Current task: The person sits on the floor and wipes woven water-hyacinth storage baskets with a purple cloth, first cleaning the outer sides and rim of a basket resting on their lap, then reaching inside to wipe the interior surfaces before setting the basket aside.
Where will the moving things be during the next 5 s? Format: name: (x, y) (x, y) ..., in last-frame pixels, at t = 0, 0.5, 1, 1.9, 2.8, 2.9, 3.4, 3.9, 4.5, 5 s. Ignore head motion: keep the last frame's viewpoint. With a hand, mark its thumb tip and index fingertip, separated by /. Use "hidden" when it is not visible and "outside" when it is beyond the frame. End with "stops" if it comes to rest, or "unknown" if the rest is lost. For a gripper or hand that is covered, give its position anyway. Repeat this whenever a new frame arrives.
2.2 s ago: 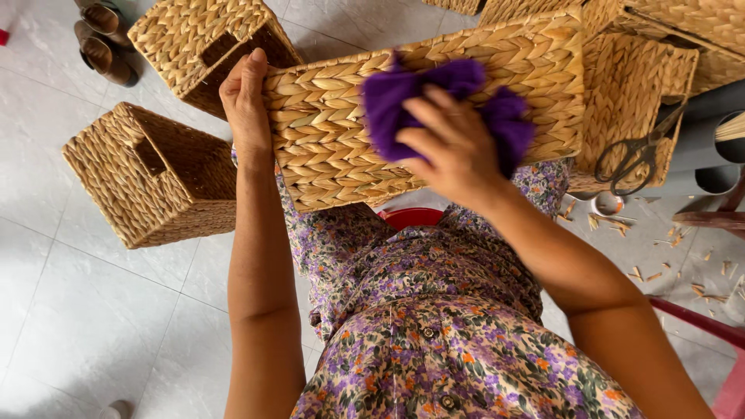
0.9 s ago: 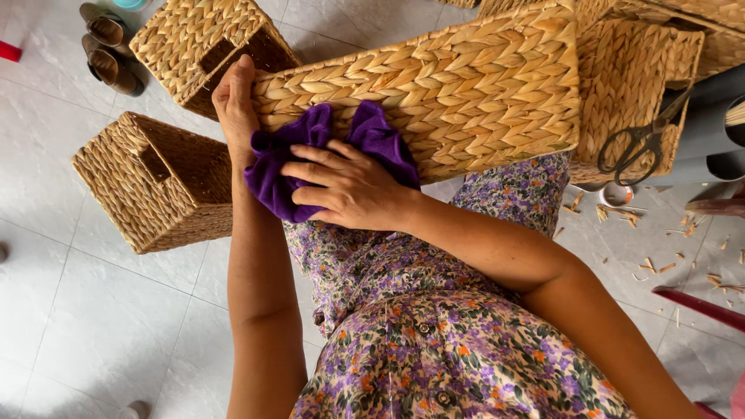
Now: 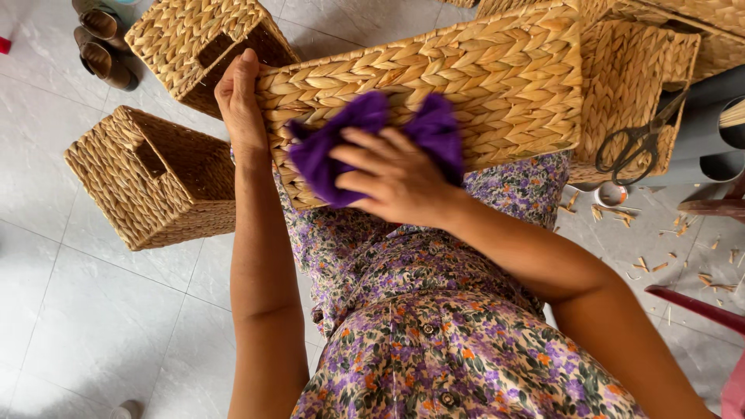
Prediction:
woven rectangular basket: (421, 102) (421, 104) (419, 103) (418, 103) (422, 105) (420, 105) (418, 105) (418, 101) (394, 114) (427, 79)
purple cloth: (375, 147) (469, 114) (421, 112) (510, 77) (540, 94) (535, 103) (332, 149) (560, 77) (561, 113) (565, 143)
left hand: (245, 57)/(261, 87) (246, 55)/(265, 83) (242, 56)/(262, 82) (241, 53)/(263, 76) (246, 51)/(263, 80) (244, 53)/(265, 80) (242, 53)/(264, 72) (254, 36)/(267, 62) (535, 15)/(500, 10) outside
right hand: (351, 201)/(340, 182) (454, 160)/(462, 148) (376, 163)/(384, 141) (458, 118)/(474, 102) (514, 142)/(530, 123) (489, 150)/(506, 131) (320, 202)/(311, 183) (545, 108)/(565, 88) (565, 107)/(569, 99) (605, 112)/(605, 96)

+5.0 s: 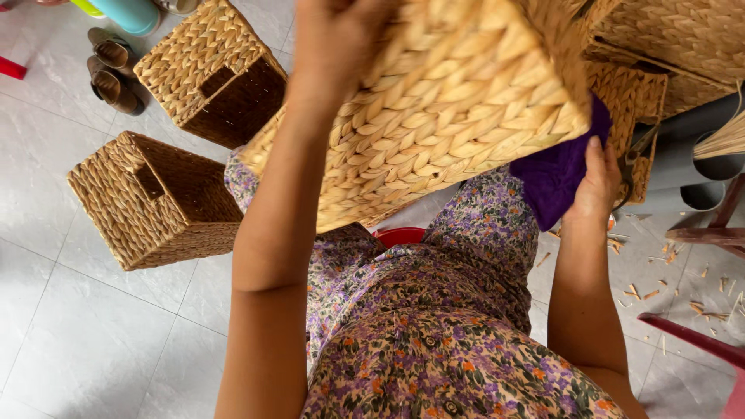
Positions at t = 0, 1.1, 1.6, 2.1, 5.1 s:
woven rectangular basket: (425, 105) (423, 134) (414, 153) (424, 146) hidden
purple cloth: (559, 165) (593, 80) (606, 103) (590, 147) (378, 171)
left hand: outside/(395, 3) (294, 178)/(292, 161) (282, 104)/(298, 104) (267, 120)/(279, 108) unknown
right hand: (596, 136)/(594, 121) (577, 51)/(586, 54) (636, 93)/(626, 81) (607, 130)/(611, 109) (361, 218)/(360, 203)

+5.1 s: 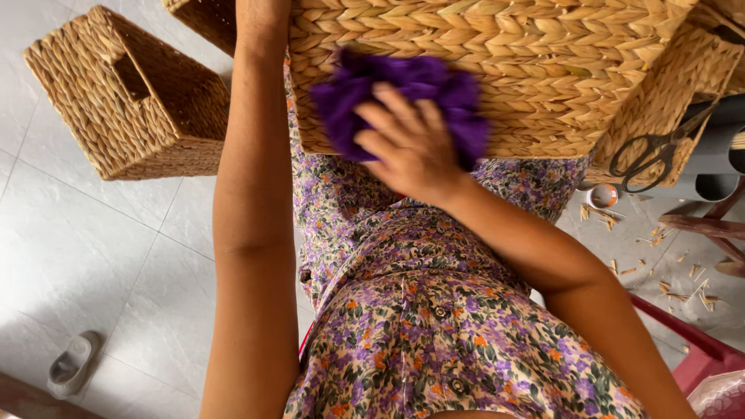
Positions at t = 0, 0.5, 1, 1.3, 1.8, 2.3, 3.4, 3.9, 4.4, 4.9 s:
woven rectangular basket: hidden hidden (480, 44) (483, 22) (478, 21) outside outside outside outside outside
purple cloth: (398, 107) (573, 96) (402, 42) (524, 7) outside outside outside outside outside (375, 28)
right hand: (370, 159)/(373, 141) (524, 132)/(541, 123) (357, 97)/(367, 68) (491, 40)/(508, 21) (400, 30)/(418, 2) outside outside (345, 53)/(341, 18) (492, 37)/(512, 21) (360, 90)/(353, 62)

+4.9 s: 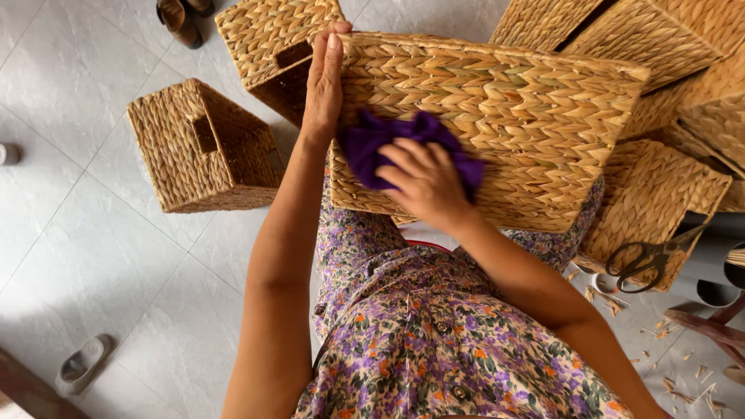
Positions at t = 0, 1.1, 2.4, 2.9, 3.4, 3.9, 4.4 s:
purple cloth: (407, 151) (466, 185) (541, 107) (482, 73) (512, 83) (501, 82) (480, 88)
right hand: (390, 192)/(388, 173) (446, 220)/(449, 204) (493, 122)/(509, 110) (461, 112)/(469, 96) (471, 102)/(479, 90) (479, 112)/(487, 98) (440, 125)/(450, 111)

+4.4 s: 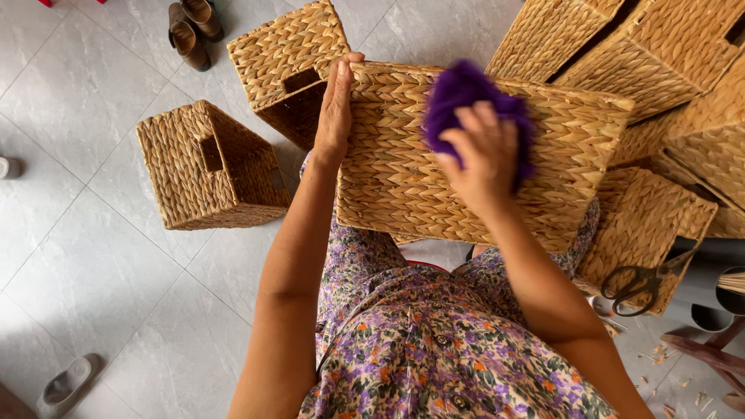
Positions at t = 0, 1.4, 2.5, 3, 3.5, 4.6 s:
purple cloth: (477, 119) (457, 150) (483, 214) (395, 203) (535, 189) (575, 143)
right hand: (439, 151)/(450, 138) (443, 191)/(445, 174) (470, 253)/(465, 237) (378, 242)/(372, 225) (501, 214)/(513, 198) (531, 155)/(547, 146)

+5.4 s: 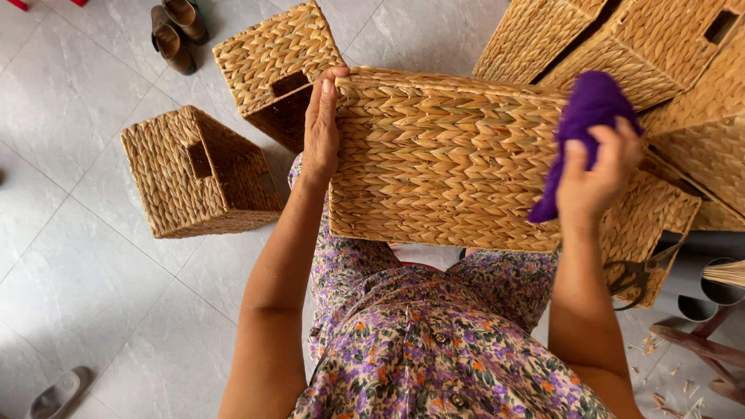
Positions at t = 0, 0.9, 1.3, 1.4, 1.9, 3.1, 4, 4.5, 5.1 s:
woven rectangular basket: (463, 158) (482, 146) (453, 147) (453, 152) (465, 150) (486, 154) (495, 147) (489, 150) (494, 153)
purple cloth: (589, 130) (669, 145) (596, 221) (587, 231) (597, 235) (502, 202) (464, 198) (477, 200) (391, 196)
left hand: (325, 85)/(347, 72) (288, 100)/(323, 74) (316, 126)/(307, 104) (325, 132)/(305, 111) (336, 149)/(328, 132) (369, 181)/(356, 157) (374, 176)/(363, 149) stops
right hand: (579, 145)/(592, 137) (659, 167)/(660, 135) (633, 203)/(623, 168) (624, 215)/(611, 182) (639, 226)/(621, 193) (480, 200)/(481, 191) (450, 199)/(450, 192) (473, 198)/(471, 188) (385, 203)/(379, 190)

